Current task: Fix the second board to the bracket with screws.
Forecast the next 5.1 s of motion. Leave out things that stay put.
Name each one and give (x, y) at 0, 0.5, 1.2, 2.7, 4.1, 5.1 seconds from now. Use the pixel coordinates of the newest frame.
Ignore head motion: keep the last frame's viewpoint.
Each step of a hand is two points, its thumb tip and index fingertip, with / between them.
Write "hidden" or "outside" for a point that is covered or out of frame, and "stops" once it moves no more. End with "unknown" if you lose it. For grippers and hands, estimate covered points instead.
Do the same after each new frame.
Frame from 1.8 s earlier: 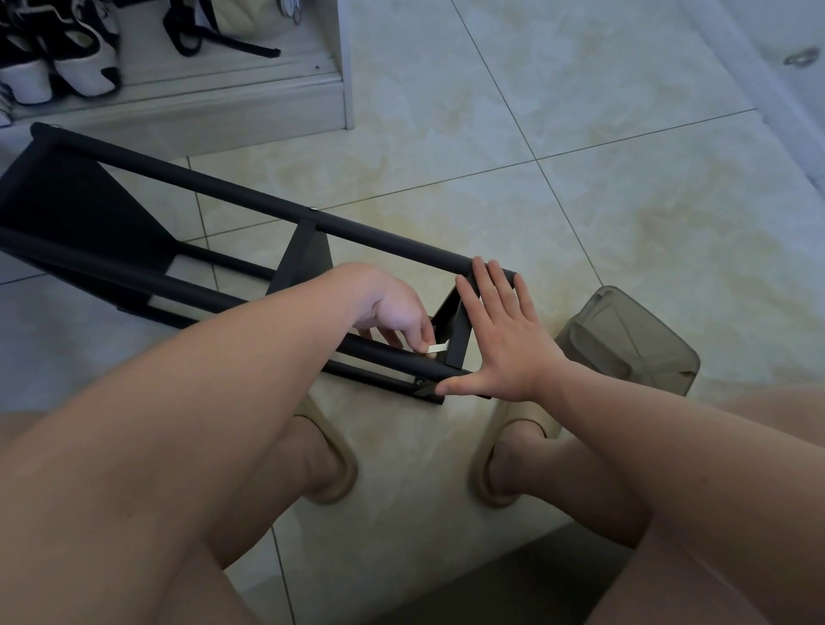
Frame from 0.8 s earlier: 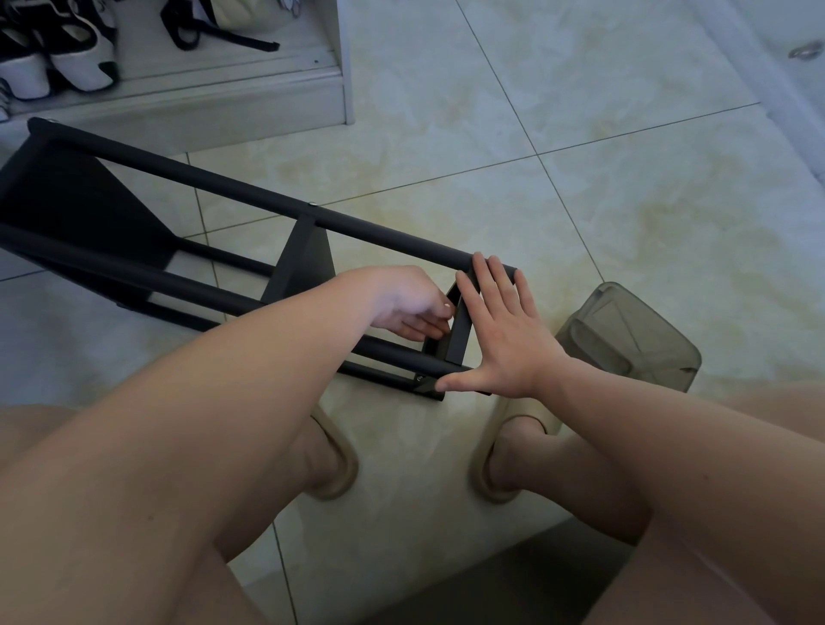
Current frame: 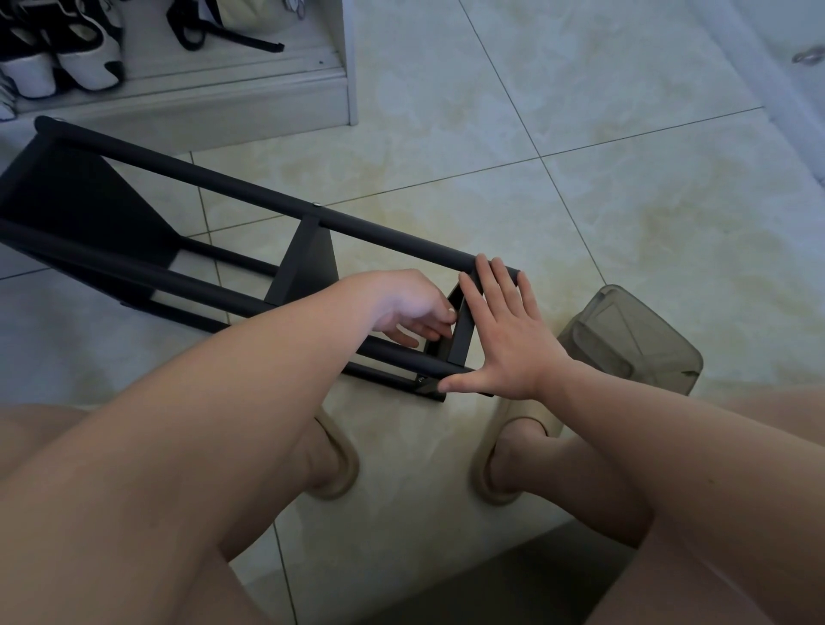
left hand: (451, 317)/(453, 320) (448, 319)/(453, 331) (437, 317)/(442, 330) (432, 324)/(439, 328) (444, 317)/(446, 327) (426, 326)/(436, 334)

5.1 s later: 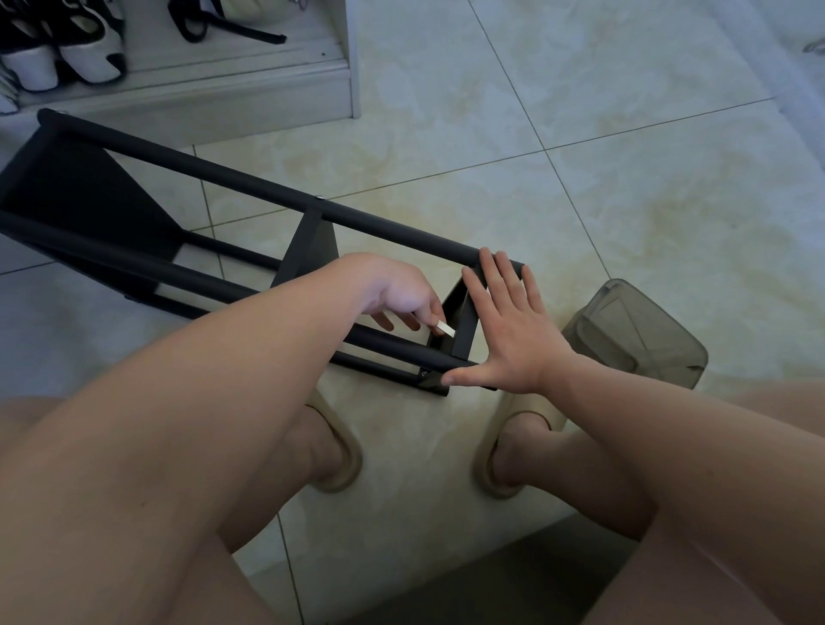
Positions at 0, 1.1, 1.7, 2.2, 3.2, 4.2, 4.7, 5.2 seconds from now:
black three-tier shelf rack: (299, 253) (304, 287) (282, 247) (293, 204) (309, 210) stops
small silver wrench: (443, 327) (424, 209) (414, 191) (392, 212) (408, 256) (429, 256) stops
left hand: (430, 320)/(440, 328) (397, 208)/(397, 221) (390, 187)/(391, 192) (374, 213)/(376, 213) (404, 257)/(404, 255) (428, 248)/(430, 254) stops
right hand: (435, 373)/(467, 267) (468, 299)/(472, 236) (464, 255)/(479, 232) (455, 246)/(459, 222) (426, 286)/(417, 208) (426, 286)/(431, 210) stops

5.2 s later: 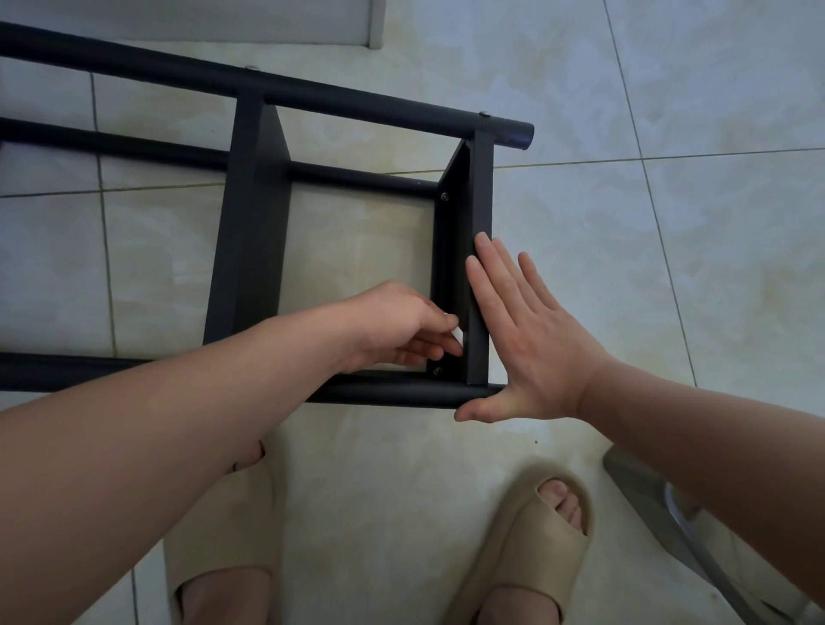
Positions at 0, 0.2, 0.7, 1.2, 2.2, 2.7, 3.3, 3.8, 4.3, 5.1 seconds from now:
small silver wrench: (458, 332) (456, 334) (450, 339) (445, 349) (452, 343) (457, 320) (458, 329) (452, 334) (447, 343) (445, 360)
left hand: (458, 322)/(454, 330) (454, 322)/(451, 333) (445, 330)/(448, 337) (427, 347)/(434, 355) (450, 334)/(453, 340) (459, 305)/(459, 311) (457, 316)/(456, 324) (446, 322)/(449, 331) (430, 336)/(438, 348) (428, 372)/(431, 378)

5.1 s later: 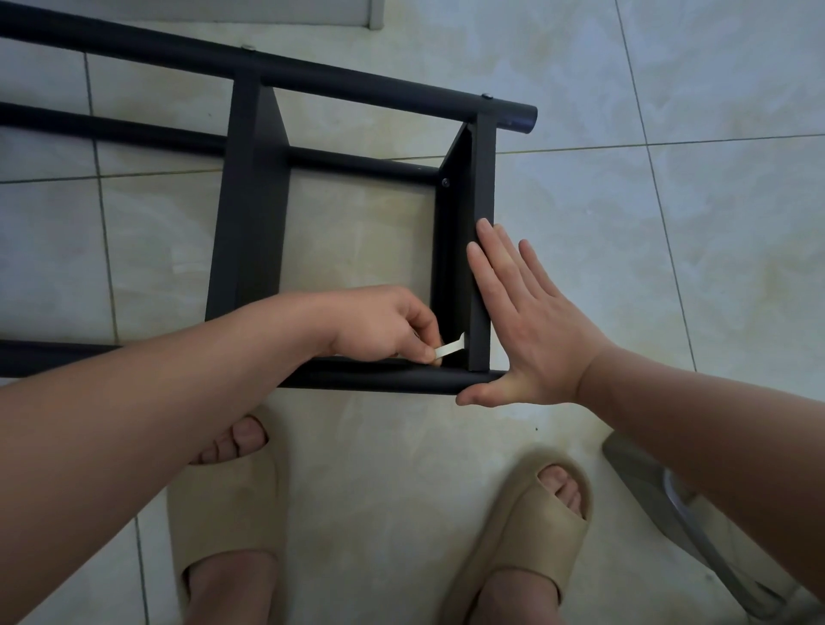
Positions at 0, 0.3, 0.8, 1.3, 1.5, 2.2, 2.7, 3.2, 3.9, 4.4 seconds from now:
black three-tier shelf rack: (240, 213) (240, 213) (166, 212) (252, 248) (241, 253) (35, 445) (46, 623) (102, 618) (165, 570) (148, 584)
small silver wrench: (447, 348) (437, 338) (407, 185) (419, 73) (425, 83) (484, 463) outside outside outside (547, 615)
left hand: (431, 360)/(434, 365) (416, 344)/(417, 354) (379, 178)/(376, 195) (385, 71)/(384, 74) (396, 70)/(389, 85) (414, 454)/(410, 457) outside outside outside (533, 602)/(545, 606)
right hand: (447, 388)/(474, 243) (446, 391)/(471, 245) (472, 277)/(484, 161) (478, 163)/(488, 93) (481, 193)/(498, 119) (575, 531)/(641, 496) outside outside/(656, 611) outside/(602, 549) outside/(587, 548)

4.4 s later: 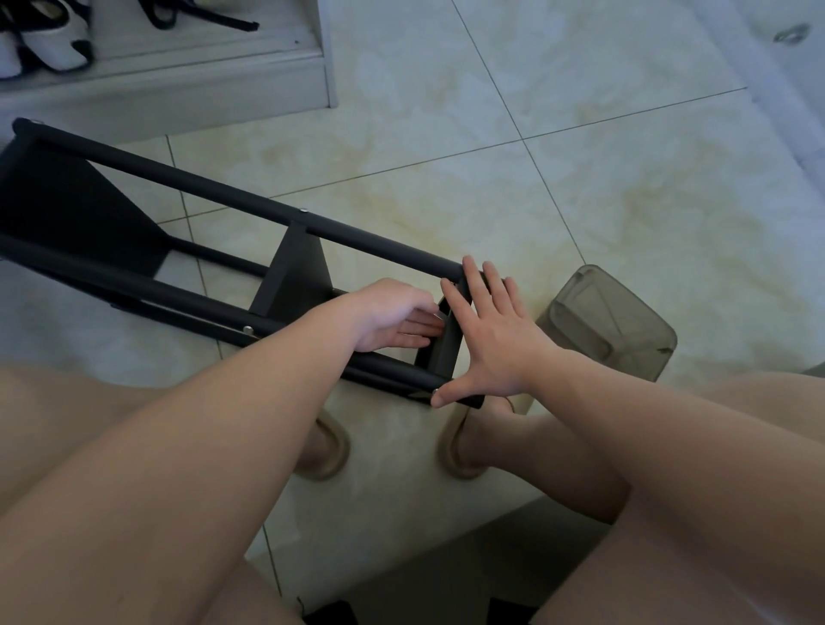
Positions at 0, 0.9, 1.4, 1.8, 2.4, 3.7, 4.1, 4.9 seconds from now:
small silver wrench: (442, 318) (440, 329) (437, 332) (435, 336) (429, 342) (417, 346) (429, 345) (435, 340)
left hand: (434, 311)/(442, 317) (439, 318)/(439, 321) (436, 322)/(438, 326) (437, 325)/(435, 337) (428, 326)/(428, 339) (403, 341)/(406, 346) (429, 331)/(431, 333) (433, 330)/(435, 335)

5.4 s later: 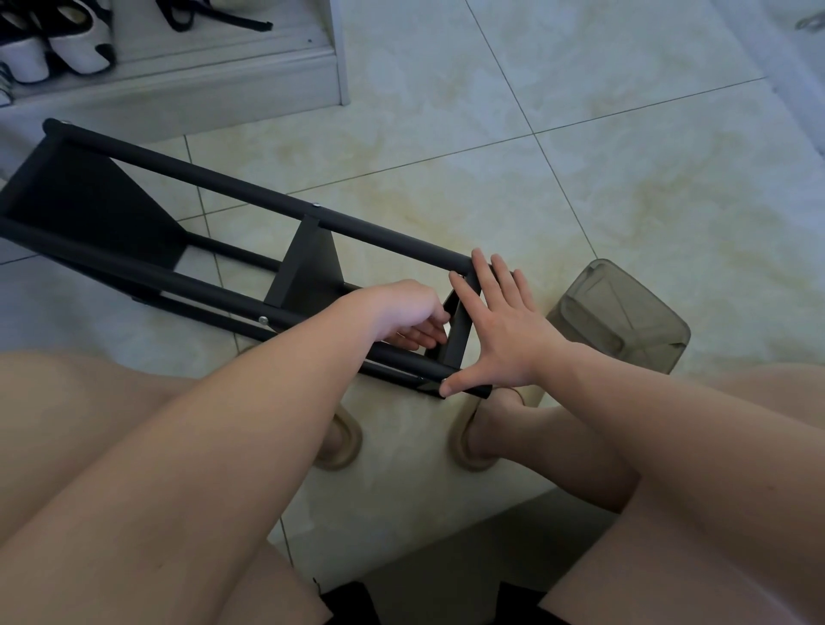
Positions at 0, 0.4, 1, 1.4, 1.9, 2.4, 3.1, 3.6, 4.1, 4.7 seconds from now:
small silver wrench: (446, 327) (444, 330) (438, 338) (435, 346) (429, 337) (442, 337) (446, 330) (444, 329) (439, 334) (435, 348)
left hand: (444, 315)/(446, 328) (438, 317)/(445, 329) (424, 328)/(433, 336) (421, 344)/(429, 348) (413, 335)/(424, 334) (443, 320)/(445, 320) (443, 318)/(445, 322) (441, 317)/(444, 327) (431, 321)/(438, 331) (418, 344)/(424, 351)

